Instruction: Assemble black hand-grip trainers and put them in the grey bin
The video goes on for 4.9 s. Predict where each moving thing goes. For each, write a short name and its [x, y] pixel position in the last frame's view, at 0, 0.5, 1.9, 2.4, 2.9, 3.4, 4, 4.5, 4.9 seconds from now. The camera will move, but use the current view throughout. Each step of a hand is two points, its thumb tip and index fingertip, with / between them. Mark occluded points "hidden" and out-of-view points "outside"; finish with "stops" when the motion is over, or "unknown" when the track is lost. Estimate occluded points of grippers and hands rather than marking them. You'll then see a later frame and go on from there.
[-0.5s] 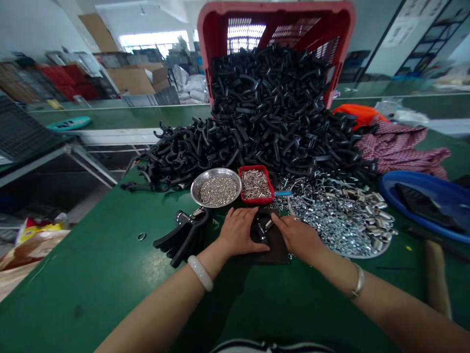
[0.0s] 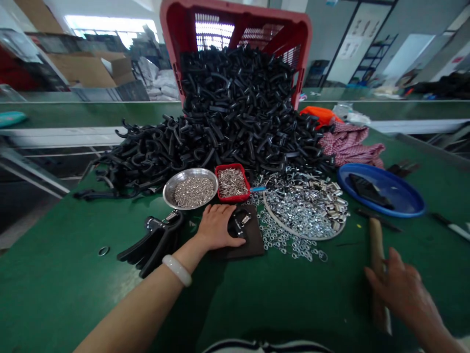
wooden-handled hammer: [377, 257] [299, 234] [378, 252] stops
blue-handled awl: [256, 190] [256, 190] [256, 190] [256, 190] [256, 184] [260, 170] [253, 202] [261, 204] [256, 204]
left hand: [245, 242]/[237, 208] [244, 244]/[236, 207] [245, 233]/[241, 215] [240, 199]/[233, 216] [234, 246]/[234, 209] [240, 231]/[232, 201] [230, 216]/[230, 201] stops
right hand: [371, 260]/[387, 242] [318, 280]/[316, 249] [298, 241]/[294, 220] [250, 214]/[248, 214] [251, 188]/[258, 182] [247, 172]/[251, 174] [244, 206]/[249, 204] [248, 201]/[254, 203] [244, 205]/[253, 203]

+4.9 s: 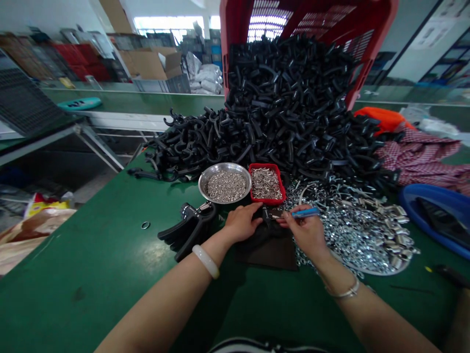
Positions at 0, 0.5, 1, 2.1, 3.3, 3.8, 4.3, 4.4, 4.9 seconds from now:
blue-handled awl: [298, 214] [286, 226] [297, 216] [285, 215] [298, 214] [301, 214] [298, 178] [290, 198] [288, 213]
left hand: [261, 220]/[263, 202] [261, 220]/[262, 203] [261, 220]/[262, 203] [261, 220]/[262, 203] [261, 220]/[262, 203] [264, 222]/[267, 215] [255, 222]/[257, 219] [259, 229]/[259, 220] [264, 230]/[263, 218]
right hand: [283, 212]/[292, 212] [277, 223]/[278, 224] [283, 211]/[293, 211] [275, 215]/[283, 213] [281, 213]/[289, 212] [285, 214]/[292, 212] [284, 185]/[288, 182] [277, 204]/[280, 202] [277, 212]/[280, 214]

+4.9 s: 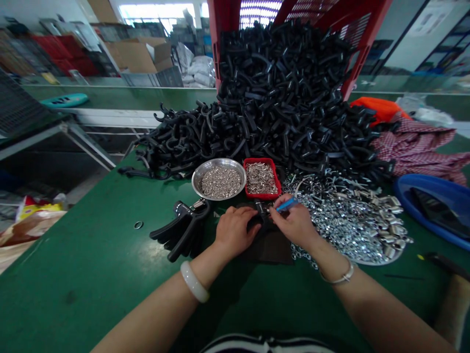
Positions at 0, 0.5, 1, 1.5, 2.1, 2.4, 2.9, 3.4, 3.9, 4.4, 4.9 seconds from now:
blue-handled awl: [282, 207] [288, 178] [270, 167] stops
left hand: [259, 225]/[258, 213] [259, 226]/[257, 214] [227, 187]/[224, 185] [222, 179]/[220, 178] [223, 178]/[225, 178] [227, 176]/[226, 177] [260, 207]/[261, 206] stops
right hand: [271, 207]/[274, 208] [274, 179]/[277, 178] [258, 175]/[269, 178] [228, 185]/[229, 184] [235, 183]/[232, 179] [240, 185]/[238, 183] [281, 211]/[279, 209] stops

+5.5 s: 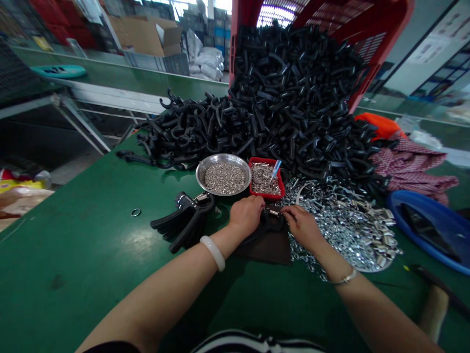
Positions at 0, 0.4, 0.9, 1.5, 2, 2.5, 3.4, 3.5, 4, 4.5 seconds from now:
black hand-grip trainer: [268, 224] [268, 223] [268, 223] [267, 223] [267, 222] [267, 225] [267, 225] [267, 225] [260, 223] [259, 223]
left hand: [262, 206]/[261, 207] [262, 206]/[261, 207] [262, 205]/[261, 207] [263, 205]/[261, 206] [263, 205]/[261, 206] [264, 205]/[261, 206] [270, 197]/[266, 203] [270, 200]/[268, 204] [254, 207]/[255, 206] [255, 207]/[256, 208]
right hand: [285, 213]/[280, 213] [285, 212]/[280, 213] [285, 217]/[280, 216] [285, 211]/[281, 212] [283, 212]/[280, 213] [283, 216]/[280, 216] [273, 203]/[270, 202] [276, 204]/[272, 203] [271, 218]/[268, 217] [272, 220]/[266, 221]

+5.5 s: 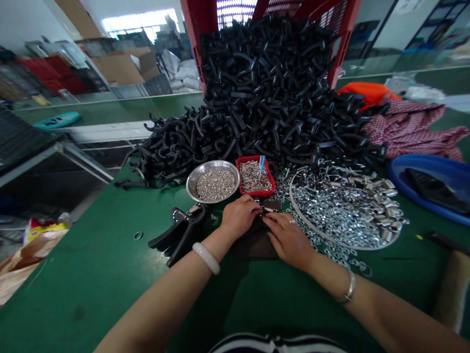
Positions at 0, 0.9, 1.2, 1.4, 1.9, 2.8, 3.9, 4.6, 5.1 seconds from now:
left hand: [260, 210]/[259, 210] [260, 213]/[260, 213] [257, 212]/[259, 212] [258, 212]/[260, 213] [260, 211]/[261, 211] [258, 214]/[259, 214] [260, 212]/[269, 195] [260, 217]/[280, 207] [255, 207]/[261, 188]
right hand: [271, 232]/[262, 219] [273, 233]/[264, 220] [273, 232]/[263, 220] [273, 232]/[263, 220] [273, 233]/[263, 219] [273, 233]/[263, 220] [274, 233]/[264, 220] [273, 234]/[263, 218] [264, 170]/[267, 166]

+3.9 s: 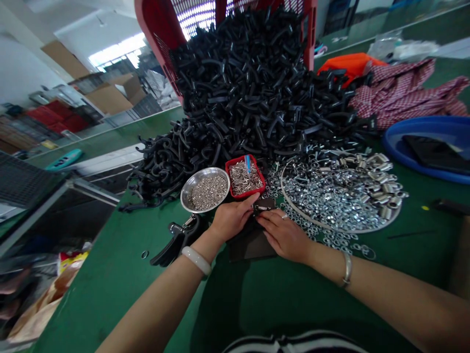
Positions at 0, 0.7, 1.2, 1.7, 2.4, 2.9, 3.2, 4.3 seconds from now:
blue-handled awl: [248, 166] [248, 166] [248, 164] [263, 167] [260, 190] [243, 196] [249, 203] [262, 162]
left hand: [251, 212]/[257, 194] [252, 217]/[268, 204] [246, 208]/[248, 188] [243, 207]/[245, 197] [244, 207]/[246, 201] [243, 207]/[245, 204] [243, 207]/[246, 201] [250, 212]/[260, 193]
right hand: [266, 231]/[256, 219] [266, 232]/[254, 218] [249, 169]/[253, 165] [250, 168]/[255, 170] [249, 193]/[255, 191] [236, 197]/[238, 191] [241, 203]/[244, 200] [273, 228]/[266, 217]

